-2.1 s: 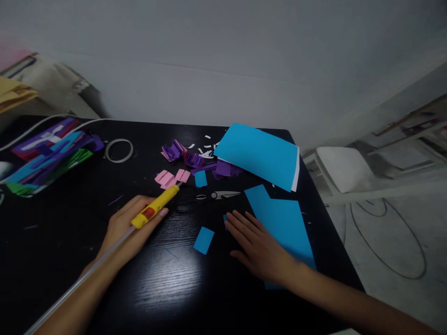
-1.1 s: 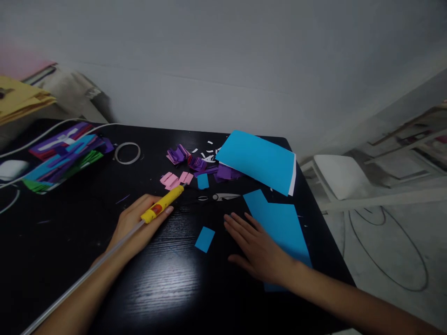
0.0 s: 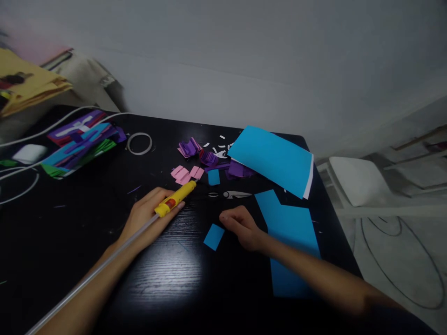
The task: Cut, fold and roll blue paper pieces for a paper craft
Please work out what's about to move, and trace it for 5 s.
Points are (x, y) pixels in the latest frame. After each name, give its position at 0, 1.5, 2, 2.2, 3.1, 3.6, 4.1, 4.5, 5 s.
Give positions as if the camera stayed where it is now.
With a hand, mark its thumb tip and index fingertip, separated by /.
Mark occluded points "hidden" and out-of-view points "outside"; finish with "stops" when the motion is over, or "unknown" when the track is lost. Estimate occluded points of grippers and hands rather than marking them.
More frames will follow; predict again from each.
yellow hot glue gun: (175, 199) (174, 200) (176, 200) (175, 200) (177, 200) (176, 201) (173, 205) (175, 217) (177, 215)
small folded blue paper piece: hidden hidden hidden hidden (238, 218) (212, 208) (215, 206) stops
left hand: (181, 203)/(178, 199) (182, 204)/(179, 199) (183, 205)/(179, 200) (183, 205)/(178, 200) (182, 205)/(180, 200) (181, 207)/(177, 199) (180, 209)/(176, 204) (181, 220)/(178, 215) (182, 220)/(177, 217)
right hand: (220, 213)/(238, 228) (233, 201)/(244, 223) (237, 193)/(246, 218) (230, 200)/(242, 221) (241, 217)/(238, 211) (213, 215)/(213, 206) (218, 206)/(215, 203) (219, 203)/(214, 199) (219, 203)/(214, 200)

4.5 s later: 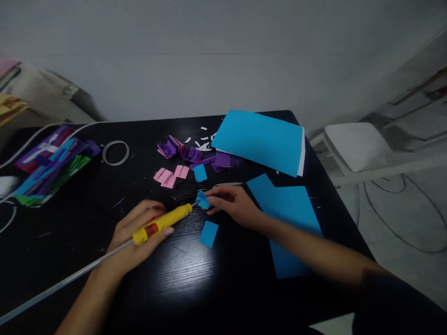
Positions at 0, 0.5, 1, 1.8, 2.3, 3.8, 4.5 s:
yellow hot glue gun: (163, 223) (165, 221) (168, 227) (166, 225) (134, 194) (125, 198) (125, 198)
small folded blue paper piece: (203, 200) (203, 201) (201, 199) (199, 200) (203, 202) (196, 224) (209, 212)
left hand: (171, 225)/(167, 220) (173, 225)/(167, 222) (175, 230)/(172, 221) (174, 228)/(170, 222) (133, 205)/(128, 192) (179, 227)/(180, 218) (185, 229)/(190, 225)
right hand: (206, 200)/(202, 197) (206, 201)/(202, 197) (206, 201)/(200, 194) (205, 202)/(200, 195) (207, 198)/(205, 199) (198, 226)/(199, 209) (218, 213)/(215, 209)

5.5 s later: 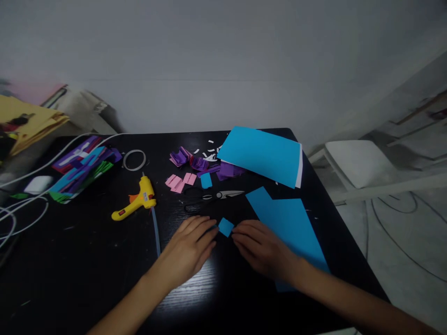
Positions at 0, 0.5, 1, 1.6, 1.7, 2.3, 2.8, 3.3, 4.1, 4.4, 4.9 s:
right hand: (237, 242)/(230, 239) (230, 246)/(220, 235) (232, 243)/(221, 234) (233, 243)/(221, 232) (233, 243)/(221, 233) (230, 239)/(220, 233) (228, 238)/(219, 233) (227, 232)/(222, 232) (227, 227)/(223, 222) (232, 226)/(224, 217) (227, 233)/(220, 223)

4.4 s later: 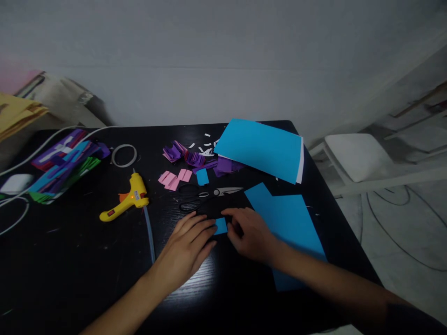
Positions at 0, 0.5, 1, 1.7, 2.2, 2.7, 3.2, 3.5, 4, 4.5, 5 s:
small folded blue paper piece: (219, 226) (216, 229) (216, 233) (213, 241) (213, 244) (216, 235) (218, 229) (214, 233) (219, 224) (218, 224) (214, 234)
left hand: (212, 242)/(220, 230) (210, 239)/(216, 230) (205, 236)/(213, 234) (212, 244)/(215, 244) (213, 246)/(216, 248) (207, 241)/(211, 243) (204, 236)/(206, 241) (208, 239)/(211, 239) (202, 236)/(208, 236) (202, 235)/(201, 245) (208, 240)/(211, 244)
right hand: (230, 225)/(221, 215) (225, 232)/(218, 222) (220, 238)/(217, 231) (219, 243)/(219, 243) (220, 245)/(218, 246) (223, 235)/(225, 237) (224, 228)/(228, 231) (221, 234)/(223, 234) (224, 226)/(227, 228) (224, 225)/(227, 227) (221, 237)/(221, 237)

